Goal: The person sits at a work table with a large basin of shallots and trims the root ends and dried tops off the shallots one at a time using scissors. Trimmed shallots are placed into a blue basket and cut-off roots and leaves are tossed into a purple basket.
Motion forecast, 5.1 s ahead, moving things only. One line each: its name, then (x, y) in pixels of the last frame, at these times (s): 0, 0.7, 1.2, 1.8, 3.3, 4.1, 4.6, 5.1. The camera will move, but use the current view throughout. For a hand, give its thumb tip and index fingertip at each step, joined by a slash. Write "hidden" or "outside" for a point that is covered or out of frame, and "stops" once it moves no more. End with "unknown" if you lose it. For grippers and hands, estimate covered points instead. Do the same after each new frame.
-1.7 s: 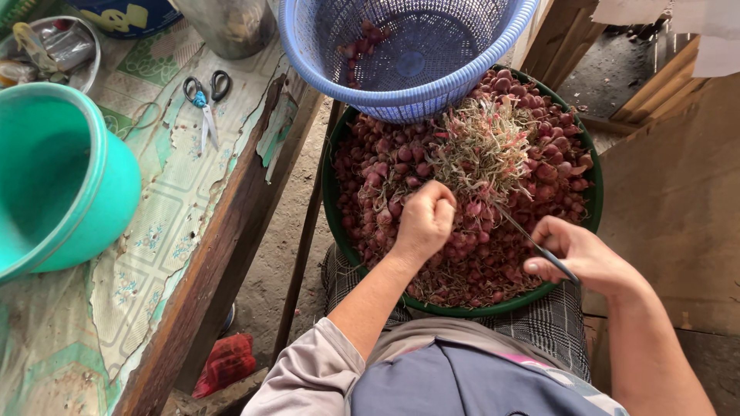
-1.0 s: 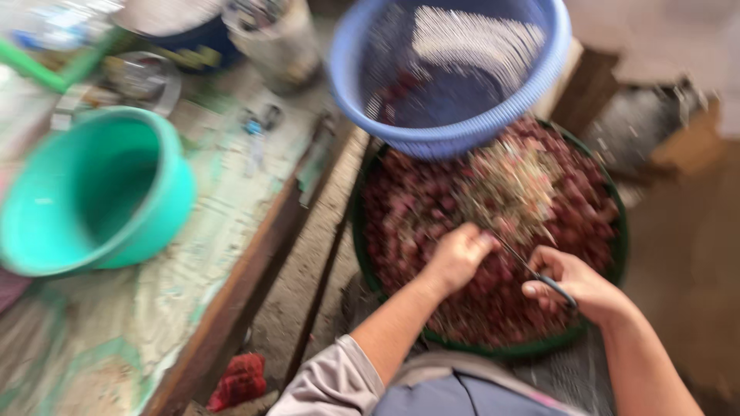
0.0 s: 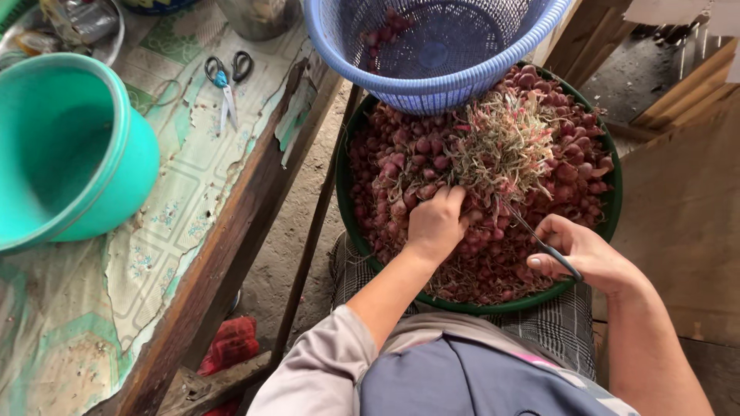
black-handled scissors: (539, 240) (512, 235) (502, 226) (500, 233) (547, 223) (603, 185) (507, 185) (482, 219)
bundle of dried shallot tops with red tie: (503, 147) (503, 147) (503, 147) (503, 147) (503, 147) (514, 136) (475, 145) (480, 145)
small red shallot: (472, 202) (459, 202) (462, 209) (462, 212) (457, 33) hidden hidden hidden
left hand: (478, 218)/(458, 198) (467, 208)/(456, 196) (463, 219)/(464, 199) (466, 225)/(465, 202) (500, 66)/(467, 45) (482, 133)/(485, 131) (426, 161)/(431, 145) (450, 174)/(439, 149)
right hand: (533, 261)/(535, 242) (501, 245)/(502, 236) (490, 238)/(493, 227) (493, 250)/(491, 225) (532, 243)/(530, 215) (555, 202)/(587, 173) (481, 187)/(504, 161) (467, 233)/(480, 215)

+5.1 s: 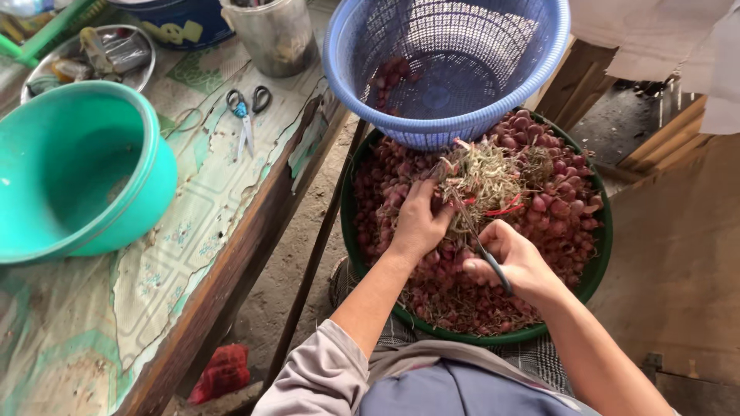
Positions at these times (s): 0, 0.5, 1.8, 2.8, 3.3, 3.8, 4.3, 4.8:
black-handled scissors: (482, 251) (492, 242) (482, 244) (483, 279) (522, 256) (521, 192) (575, 217) hidden
bundle of dried shallot tops with red tie: (480, 181) (482, 180) (475, 183) (478, 185) (478, 185) (473, 183) (459, 193) (474, 204)
small red shallot: hidden hidden hidden (437, 251) (449, 208) hidden hidden hidden
left hand: (452, 207)/(441, 183) (440, 198)/(440, 195) (446, 216)/(436, 206) (446, 259)/(440, 249) (455, 205)/(451, 206) (423, 183)/(419, 168) (443, 196)/(443, 182) (430, 194)/(446, 191)
right hand: (467, 264)/(479, 247) (479, 256)/(491, 246) (468, 254)/(483, 250) (474, 303)/(485, 265) (497, 261)/(504, 231) (505, 189)/(524, 162) (546, 222)/(579, 210) (519, 278)/(516, 263)

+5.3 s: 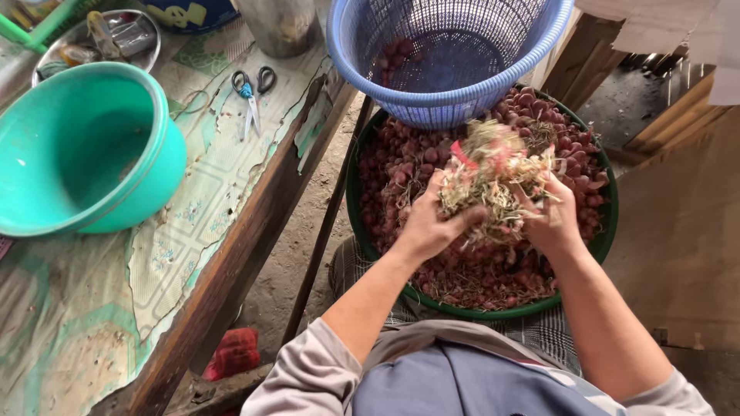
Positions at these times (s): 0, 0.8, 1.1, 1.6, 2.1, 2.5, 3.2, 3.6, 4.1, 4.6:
bundle of dried shallot tops with red tie: (495, 185) (481, 196) (486, 191) (336, 184) (81, 252) (59, 276) (61, 282) (60, 280) (52, 228) (326, 229)
purple plastic basket: hidden hidden hidden outside outside outside outside outside outside (319, 162)
red plastic basket: hidden hidden hidden outside outside outside outside (8, 160) outside outside
left hand: (462, 197)/(460, 172) (437, 192)/(437, 173) (469, 219)/(467, 190) (332, 226)/(307, 205) (89, 276)/(74, 279) (66, 305)/(44, 314) (65, 314)/(35, 326) (54, 318)/(30, 324) (79, 296)/(73, 295) (352, 267)/(289, 211)
right hand: (515, 185)/(514, 166) (501, 215)/(502, 180) (511, 209)/(508, 182) (375, 188)/(360, 164) outside outside outside outside (179, 97)/(183, 108) (442, 288)/(433, 288)

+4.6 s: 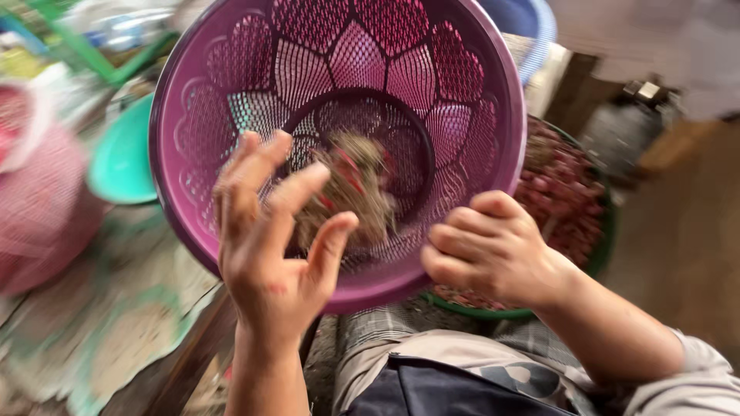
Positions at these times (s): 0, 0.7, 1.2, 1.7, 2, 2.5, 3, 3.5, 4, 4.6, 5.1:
black-handled scissors: hidden (543, 245) (543, 245) (534, 248) (537, 258) (525, 250) (536, 232) (457, 230) (475, 242) (486, 244) (487, 244)
bundle of dried shallot tops with red tie: (345, 194) (652, 151) (629, 170) stops
purple plastic basket: (341, 141) (729, 124) (667, 130) (637, 137) stops
small red shallots: hidden hidden hidden hidden hidden hidden hidden (427, 188) (447, 214) (456, 220) (459, 224)
left hand: (365, 210)/(320, 163) (509, 202)/(507, 194) (470, 201)/(469, 195) (470, 214)/(470, 209) (482, 225)/(481, 221) (537, 242)/(527, 238) (442, 179)/(444, 164) (430, 187)/(425, 185) (452, 218)/(443, 208) (463, 225)/(453, 211) (466, 230)/(458, 217)
right hand: (443, 261)/(434, 257) (705, 206)/(707, 212) (639, 212)/(646, 208) (521, 268)/(538, 247) (535, 265)/(541, 256) (532, 281)/(521, 266) (540, 253)/(530, 244) (464, 243)/(459, 247) (468, 258)/(473, 246) (474, 259)/(481, 249) (476, 265)/(483, 258)

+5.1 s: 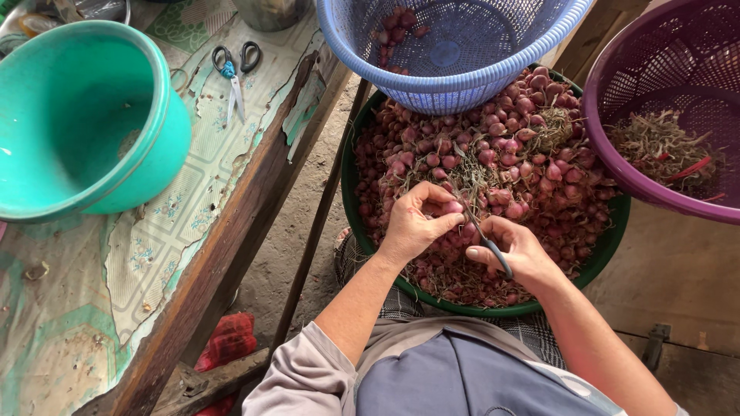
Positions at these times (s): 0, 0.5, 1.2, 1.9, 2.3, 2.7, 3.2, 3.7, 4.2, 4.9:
black-handled scissors: (483, 237) (489, 225) (470, 224) (487, 227) (483, 242) (479, 240) (456, 224) (479, 245) (466, 233) (488, 264)
small red shallots: (452, 209) (446, 202) (438, 194) (438, 195) (437, 195) (437, 196) (423, 201) (436, 210) (422, 209) (437, 228)
left hand: (460, 217)/(452, 202) (435, 178)/(438, 166) (446, 193)/(438, 188) (442, 188)/(438, 181) (444, 189)/(436, 185) (445, 194)/(431, 189) (438, 199)/(430, 203) (443, 213)/(433, 206) (443, 210)/(436, 206) (444, 234)/(434, 226)
right hand: (468, 255)/(476, 245) (478, 237)/(481, 235) (463, 227)/(466, 233) (479, 239)/(478, 233) (478, 254)/(486, 253) (478, 254)/(485, 255) (451, 231)/(458, 234) (477, 258)/(486, 257) (458, 242)/(466, 235) (480, 282)/(493, 277)

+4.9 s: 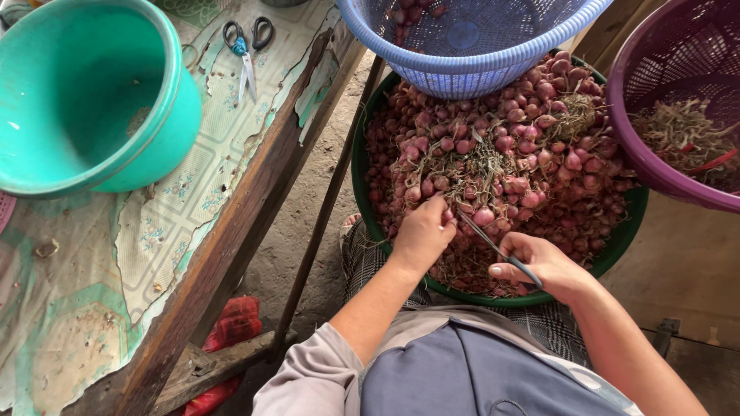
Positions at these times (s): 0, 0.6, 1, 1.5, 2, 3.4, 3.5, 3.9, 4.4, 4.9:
black-handled scissors: (501, 252) (504, 226) (547, 229) (507, 235) (473, 232) (479, 233) (477, 238) (459, 220) (459, 226) (452, 211)
small red shallots: (447, 215) (459, 171) hidden hidden hidden hidden hidden hidden hidden hidden
small red shallot: hidden hidden hidden hidden hidden (426, 193) (424, 194) (426, 197) (411, 198) (412, 202)
left hand: (455, 221)/(445, 213) (476, 170)/(471, 171) (464, 137)/(461, 116) (446, 199)/(440, 180) (450, 207)/(440, 198) (427, 204)/(422, 188) (428, 206)/(423, 193) (433, 200)/(425, 197) (421, 208)/(401, 192) (423, 206)/(413, 200)
right hand: (490, 270)/(503, 265) (494, 241)/(496, 232) (540, 246)/(541, 237) (501, 254)/(504, 247) (467, 244)/(474, 244) (468, 249)/(479, 246) (465, 251)/(477, 247) (451, 230)/(460, 233) (447, 241)/(462, 239) (439, 224)/(454, 220)

